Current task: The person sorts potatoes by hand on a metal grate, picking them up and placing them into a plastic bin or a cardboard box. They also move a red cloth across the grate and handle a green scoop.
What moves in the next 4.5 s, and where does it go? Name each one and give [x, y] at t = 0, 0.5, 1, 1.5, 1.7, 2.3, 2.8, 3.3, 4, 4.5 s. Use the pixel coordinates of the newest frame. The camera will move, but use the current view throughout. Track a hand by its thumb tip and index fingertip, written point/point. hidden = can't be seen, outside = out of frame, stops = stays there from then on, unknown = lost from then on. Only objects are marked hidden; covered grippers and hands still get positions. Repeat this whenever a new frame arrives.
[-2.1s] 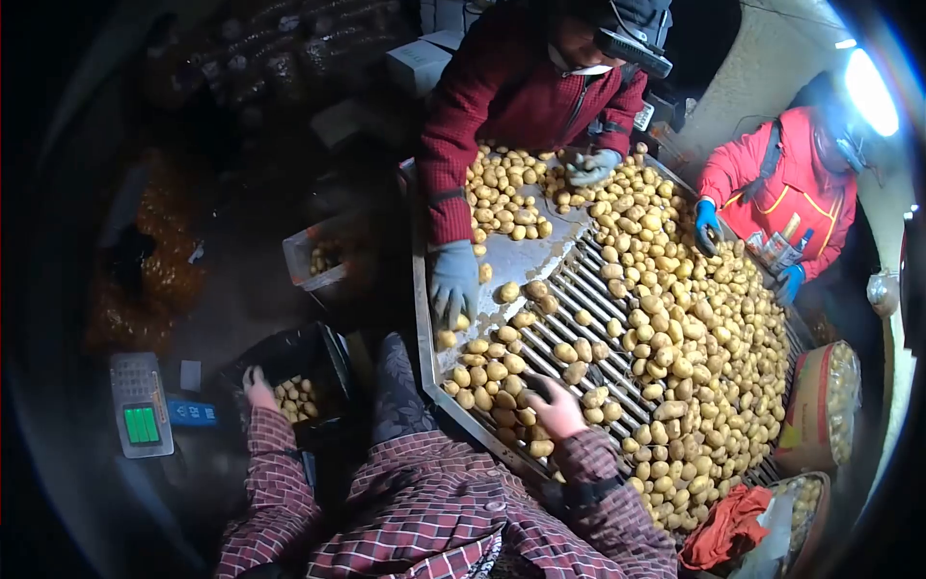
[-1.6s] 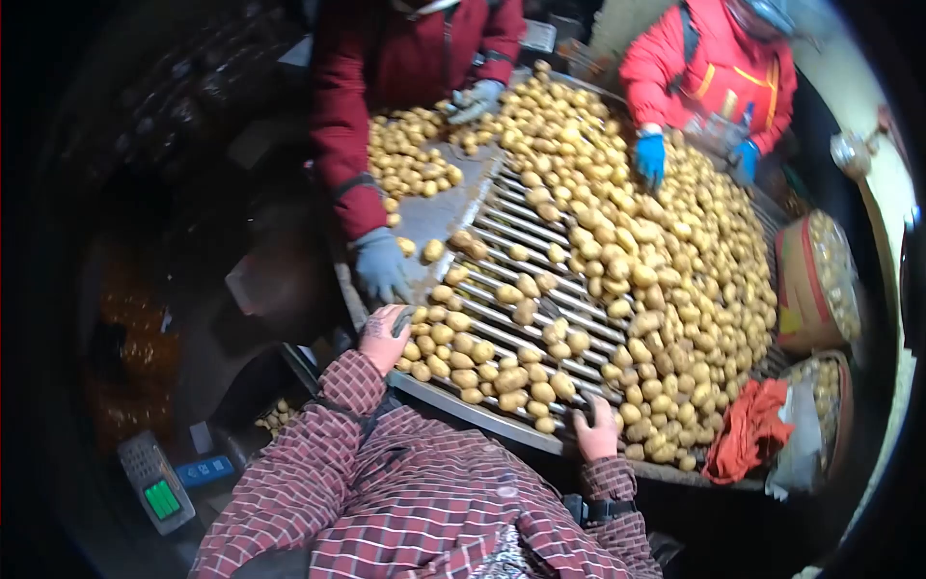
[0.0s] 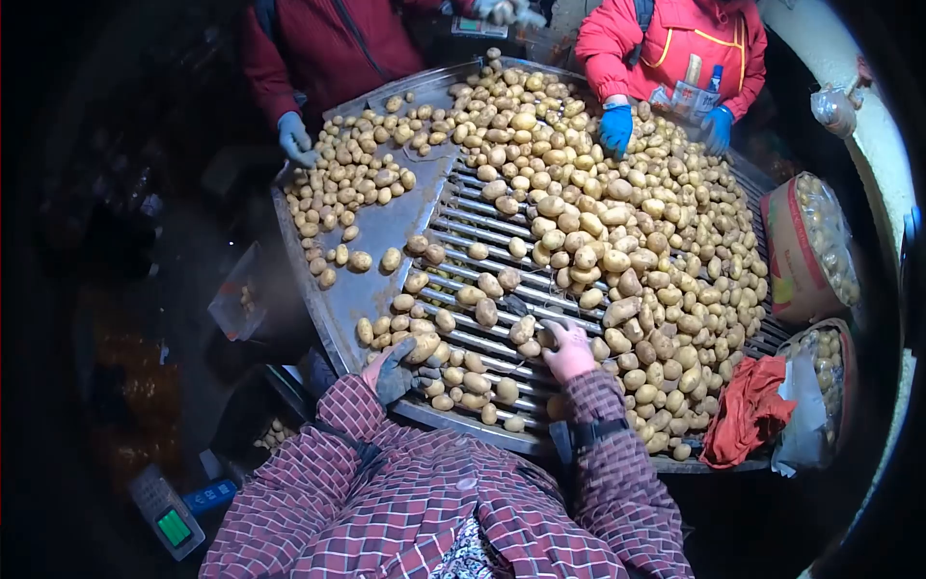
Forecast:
handful of large potatoes: [421, 347] [420, 351] [453, 373] [482, 412] [479, 405] [422, 367] [377, 357] [298, 365] [243, 442] hidden
handful of yellow potatoes: hidden hidden hidden hidden hidden [575, 399] [590, 397] [500, 381] [244, 442] hidden
left hand: [408, 343]/[431, 344] [423, 349]/[438, 331] [442, 354]/[469, 364] [482, 402]/[504, 401] [478, 412]/[496, 396] [412, 366]/[428, 352] [368, 347]/[390, 341] [282, 365]/[296, 346] [226, 443]/[240, 432] [290, 383]/[287, 368]
right hand: [547, 351]/[549, 324] [551, 344]/[554, 331] [548, 422]/[557, 390] [538, 434]/[550, 407] [569, 424]/[582, 406] [561, 413]/[575, 395] [594, 399]/[587, 377] [509, 388]/[489, 357] [232, 419]/[233, 415] [543, 346]/[542, 335]

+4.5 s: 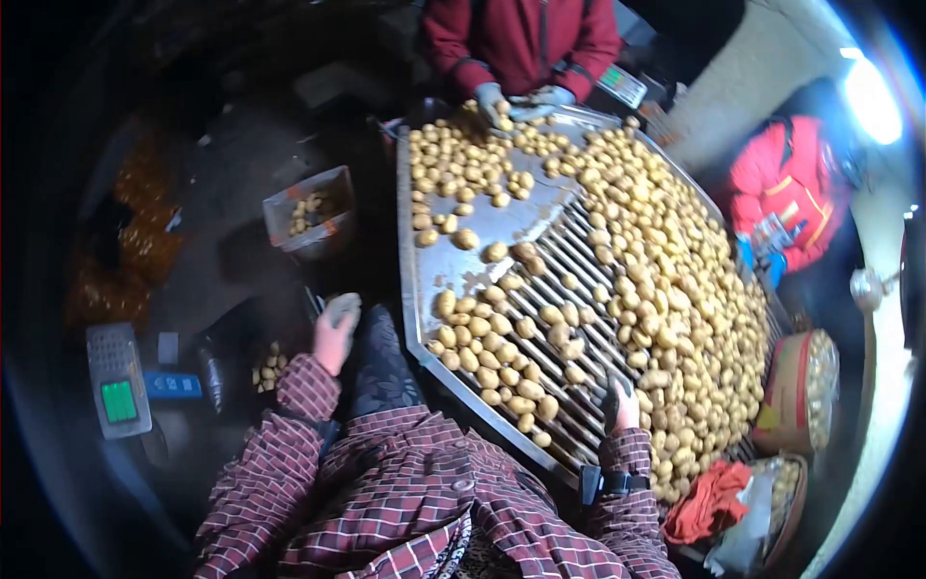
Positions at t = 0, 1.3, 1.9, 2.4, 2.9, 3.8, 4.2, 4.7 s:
handful of round potatoes: hidden [511, 359] [494, 333] [401, 288] [372, 300] [333, 307] [314, 184] hidden
handful of brownish potatoes: hidden hidden hidden [553, 299] [497, 270] [307, 171] hidden hidden
left hand: [354, 318]/[356, 303] [516, 368]/[527, 351] [486, 325]/[502, 328] [376, 270]/[405, 275] [348, 284]/[377, 283] [313, 294]/[333, 291] [335, 203]/[346, 204] [447, 336]/[467, 309]
right hand: [602, 381]/[600, 372] [555, 332]/[572, 303] [533, 275]/[538, 250] [543, 280]/[546, 274] [484, 270]/[490, 251] [397, 190]/[384, 188] [585, 347]/[579, 342] [459, 363]/[468, 356]

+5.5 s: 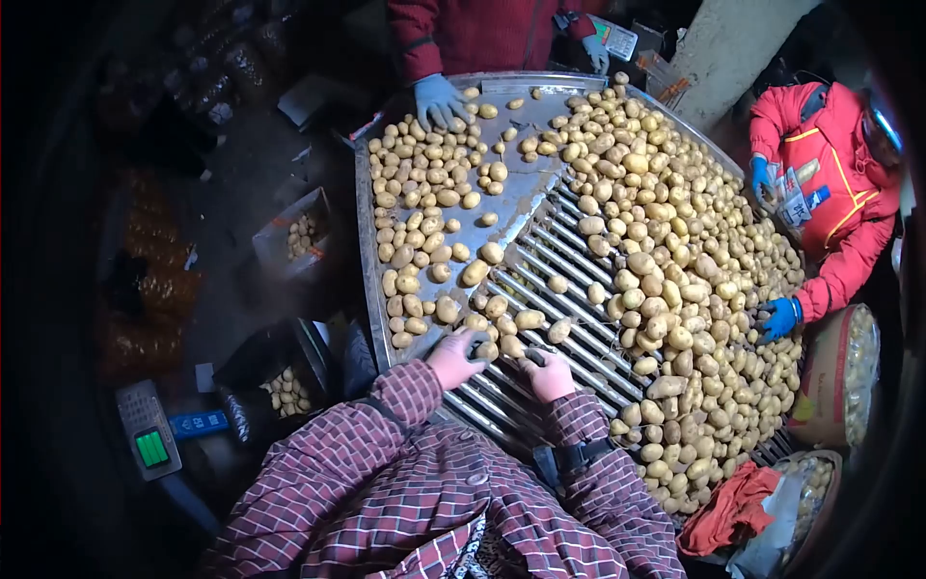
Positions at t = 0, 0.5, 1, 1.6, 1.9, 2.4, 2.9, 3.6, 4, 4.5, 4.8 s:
small round potato: [486, 350] [375, 296] [262, 198] hidden hidden hidden hidden hidden hidden hidden hidden
left hand: [480, 362]/[480, 335] [371, 289]/[378, 281] [427, 350]/[418, 332] [448, 379]/[438, 368] [447, 330]/[442, 323] [435, 288]/[430, 266] [430, 299]/[431, 290] [421, 339]/[408, 305] [421, 336]/[410, 309] [482, 340]/[490, 339] [476, 315]/[480, 310]
right hand: [520, 363]/[523, 355] [438, 367]/[440, 331] [510, 319]/[536, 299] [513, 392]/[533, 340] [439, 342]/[480, 300] [536, 272]/[546, 254] [552, 398]/[564, 368] [681, 329]/[695, 314] [605, 310]/[622, 300] [569, 304]/[578, 282] [621, 280]/[634, 259]

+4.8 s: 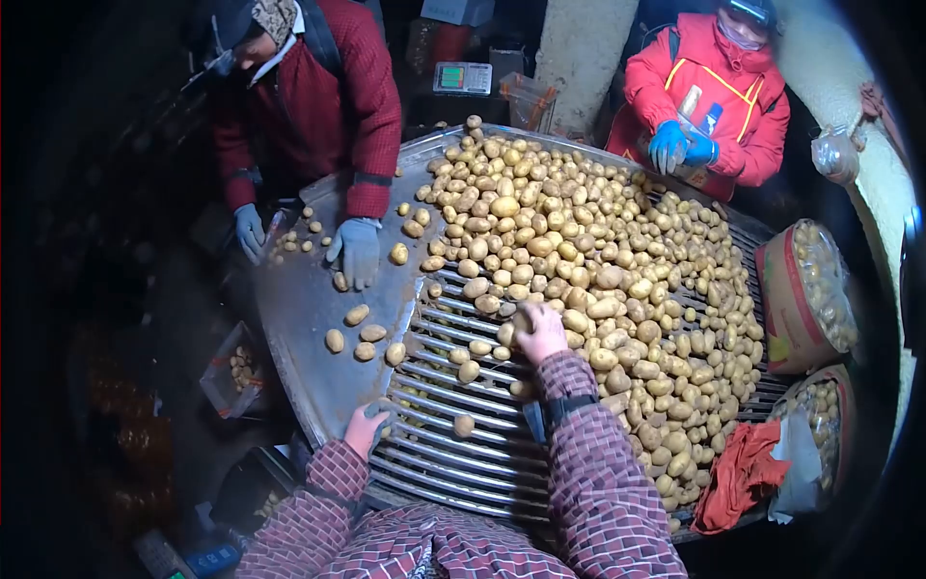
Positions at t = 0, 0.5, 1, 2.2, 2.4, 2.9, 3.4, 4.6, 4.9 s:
left hand: [392, 411]/[395, 405] [515, 321]/[501, 300] [466, 321]/[464, 310] [328, 417]/[305, 397] [327, 417]/[305, 396] [323, 419]/[304, 395] [323, 421]/[306, 397] [326, 421]/[309, 400] [388, 414]/[377, 387]
right hand: [517, 331]/[523, 306] [535, 437]/[538, 424] [529, 435]/[532, 426] [611, 437]/[640, 412] [546, 465]/[569, 436] [581, 425]/[605, 401] [477, 460]/[479, 428] [568, 461]/[569, 437] [533, 429]/[539, 399]

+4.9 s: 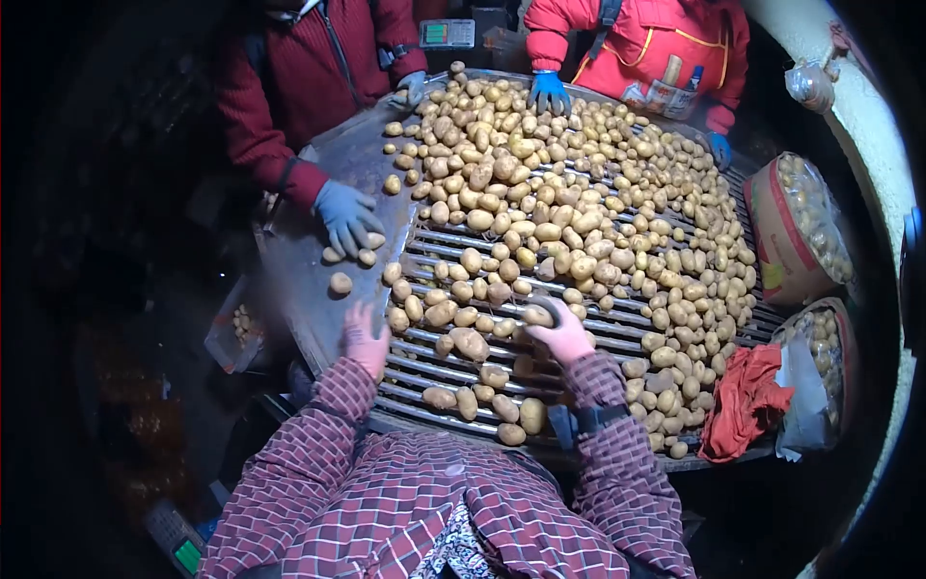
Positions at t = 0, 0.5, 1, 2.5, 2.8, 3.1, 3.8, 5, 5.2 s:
handful of potatoes: hidden [446, 346] [497, 363] [200, 340] hidden hidden hidden hidden hidden
handful of potatoes: hidden hidden hidden hidden [427, 400] [437, 396] [416, 397] [290, 341] [230, 310]
left hand: [385, 330]/[374, 302] [449, 358]/[439, 334] [497, 390]/[503, 362] [202, 350]/[214, 336] [378, 368]/[379, 348] [435, 407]/[442, 386] [430, 406]/[432, 398] [266, 335]/[294, 317] [237, 323]/[227, 311]
right hand: [528, 332]/[531, 303] [519, 334]/[517, 311] [612, 396]/[592, 381] [458, 300]/[442, 305] [558, 407]/[563, 396] [551, 437]/[570, 414] [540, 428]/[544, 415] [451, 385]/[451, 352] [497, 383]/[497, 361]

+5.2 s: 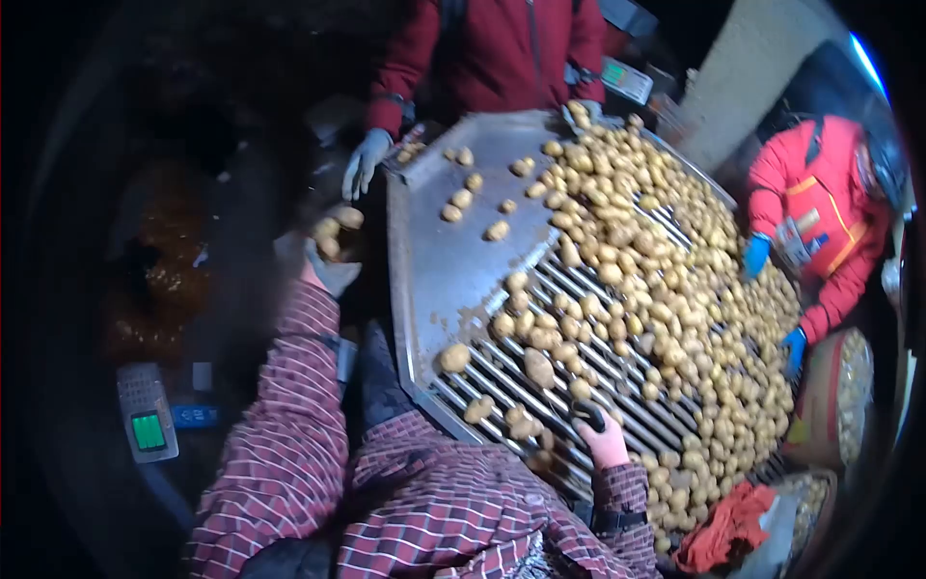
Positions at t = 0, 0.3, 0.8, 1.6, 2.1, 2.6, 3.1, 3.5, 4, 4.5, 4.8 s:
handful of potatoes: hidden [523, 424] [539, 421] [497, 397] [413, 326] hidden hidden hidden hidden hidden hidden
large oblong potato: [538, 368] [538, 368] [538, 368] [538, 368] [538, 368] [538, 368] [508, 350] [474, 328] [551, 374] [605, 473] [532, 425]
oval yellow potato: hidden hidden hidden hidden hidden hidden hidden [531, 349] [568, 379] [621, 487] [548, 449]
left hand: [336, 247]/[329, 230] [475, 339]/[478, 326] [515, 433]/[543, 417] [502, 423]/[514, 417] [413, 308]/[419, 319] [385, 291]/[393, 284] [507, 383]/[531, 362] [474, 323]/[490, 318] [525, 381]/[540, 363] [558, 421]/[564, 416] [545, 419]/[558, 429]
right hand: [573, 425]/[580, 405] [548, 469]/[553, 464] [595, 479]/[599, 468] [588, 431]/[608, 418] [521, 398]/[531, 380] [534, 381]/[543, 368] [545, 351]/[545, 327] [543, 349]/[531, 343] [585, 376]/[560, 361] [594, 477]/[615, 465] [549, 474]/[563, 451]

